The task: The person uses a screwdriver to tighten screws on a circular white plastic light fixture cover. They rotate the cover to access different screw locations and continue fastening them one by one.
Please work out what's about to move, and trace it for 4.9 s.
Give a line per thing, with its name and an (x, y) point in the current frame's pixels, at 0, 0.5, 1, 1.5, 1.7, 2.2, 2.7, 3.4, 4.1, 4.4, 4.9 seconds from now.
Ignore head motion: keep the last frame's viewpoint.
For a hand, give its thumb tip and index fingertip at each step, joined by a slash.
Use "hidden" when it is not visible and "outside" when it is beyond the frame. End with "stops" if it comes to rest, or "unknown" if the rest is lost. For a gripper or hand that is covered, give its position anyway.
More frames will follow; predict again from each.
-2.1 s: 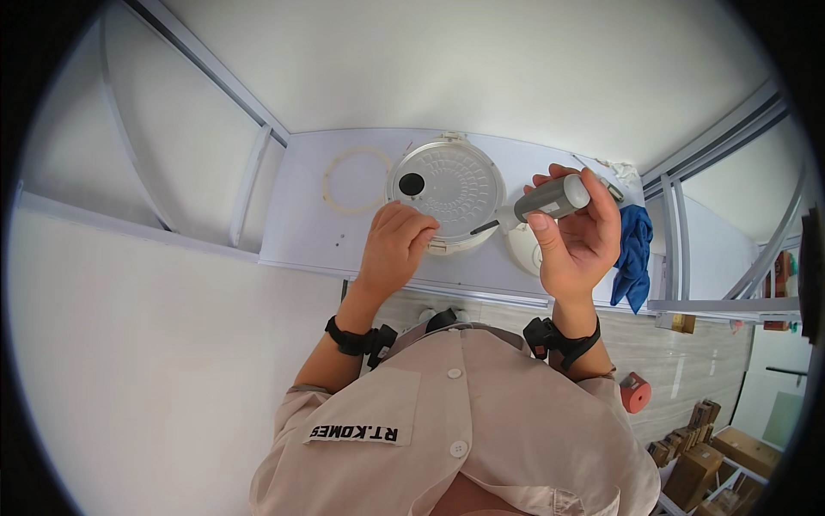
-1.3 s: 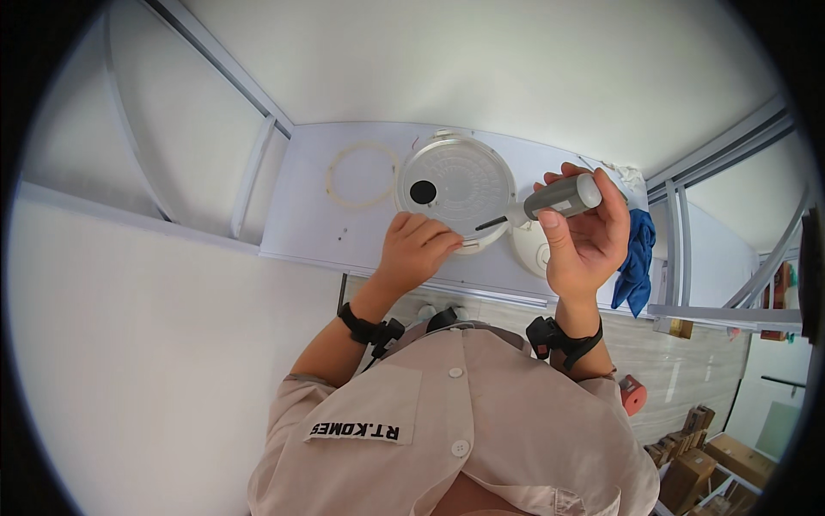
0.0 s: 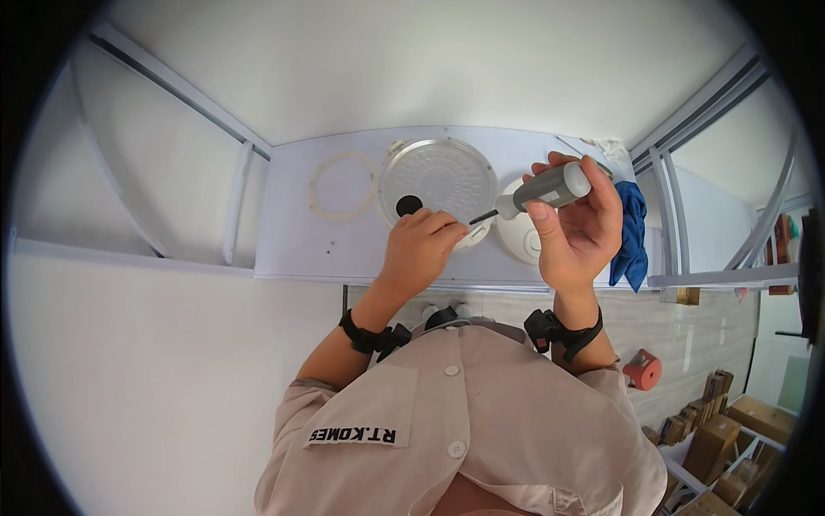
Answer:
gray-handled screwdriver: (541, 192) (545, 192) (544, 192) (521, 206) (516, 207) (498, 211) (496, 205) (500, 200) (485, 204) (492, 205) (492, 200)
right hand: (525, 206)/(574, 153) (526, 207)/(574, 153) (525, 208)/(572, 155) (505, 227)/(545, 171) (501, 229)/(535, 173) (487, 231)/(495, 178) (484, 223)/(492, 168) (484, 220)/(494, 166) (472, 221)/(470, 177) (480, 219)/(481, 176) (473, 219)/(491, 161)

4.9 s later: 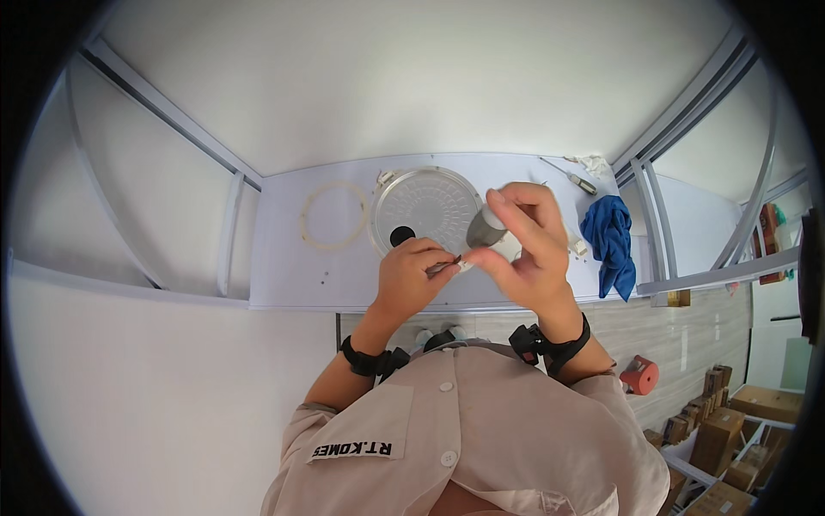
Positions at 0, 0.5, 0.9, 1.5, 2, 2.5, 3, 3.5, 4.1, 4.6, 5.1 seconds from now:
gray-handled screwdriver: (483, 230) (482, 226) (483, 236) (479, 230) (483, 232) (481, 236) (476, 235) (474, 235) (470, 235) (528, 210) (530, 219)
left hand: (454, 267)/(451, 261) (454, 267)/(450, 261) (453, 270)/(450, 261) (454, 269)/(451, 261) (453, 267)/(450, 262) (452, 267)/(449, 261) (453, 267)/(450, 261) (452, 269)/(450, 262) (453, 269)/(449, 260) (446, 275)/(442, 247) (407, 253)/(401, 233)
right hand: (466, 248)/(482, 194) (464, 256)/(477, 203) (468, 257)/(477, 209) (462, 264)/(473, 211) (466, 261)/(482, 208) (459, 266)/(472, 202) (462, 249)/(464, 213) (470, 247)/(466, 211) (462, 253)/(456, 207) (506, 226)/(563, 152) (507, 235)/(557, 171)

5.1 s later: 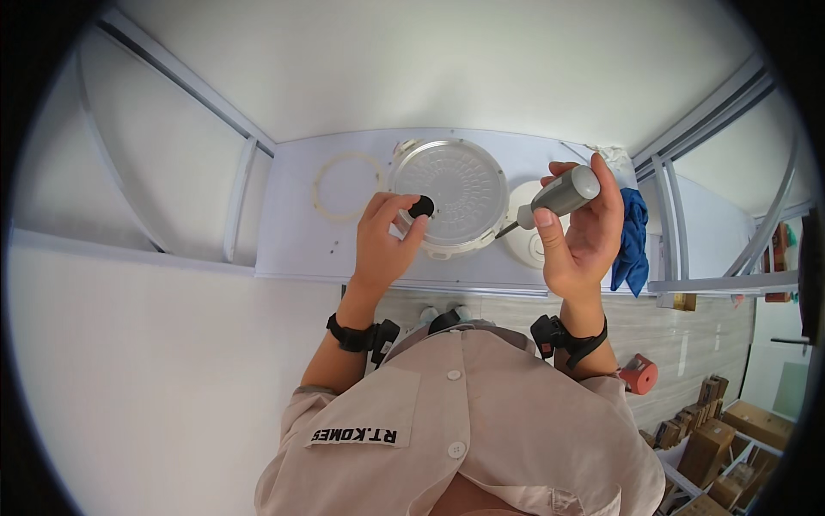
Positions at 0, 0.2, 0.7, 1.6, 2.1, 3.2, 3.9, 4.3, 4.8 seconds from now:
gray-handled screwdriver: (557, 199) (554, 198) (542, 201) (522, 206) (533, 216) (524, 226) (551, 213) (542, 210) (529, 209)
left hand: (423, 225)/(418, 204) (432, 221)/(429, 209) (417, 226)/(417, 221) (433, 247)/(428, 245) (464, 242)/(460, 243) stops

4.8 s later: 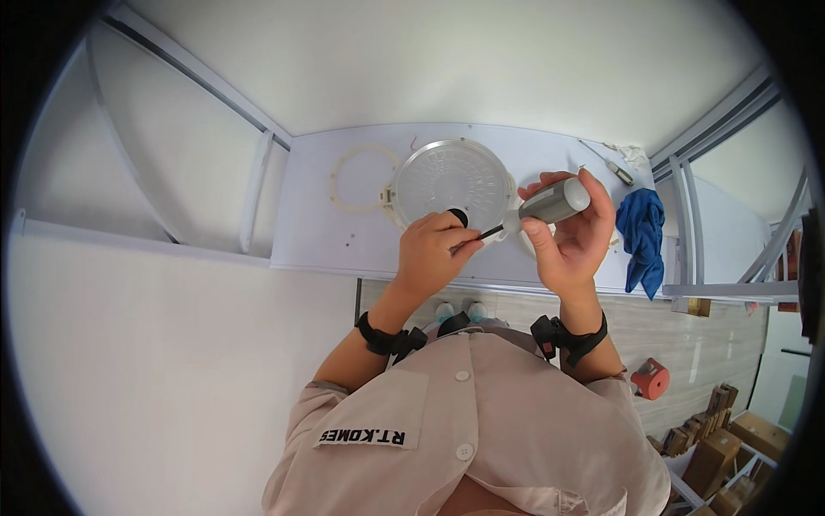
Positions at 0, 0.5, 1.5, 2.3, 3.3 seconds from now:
gray-handled screwdriver: (544, 206) (540, 205) (530, 193) (522, 203) (506, 205)
right hand: (517, 226)/(573, 168) (513, 232)/(566, 164) (520, 214)/(540, 145) (506, 233)/(526, 156) (500, 225)/(504, 181)

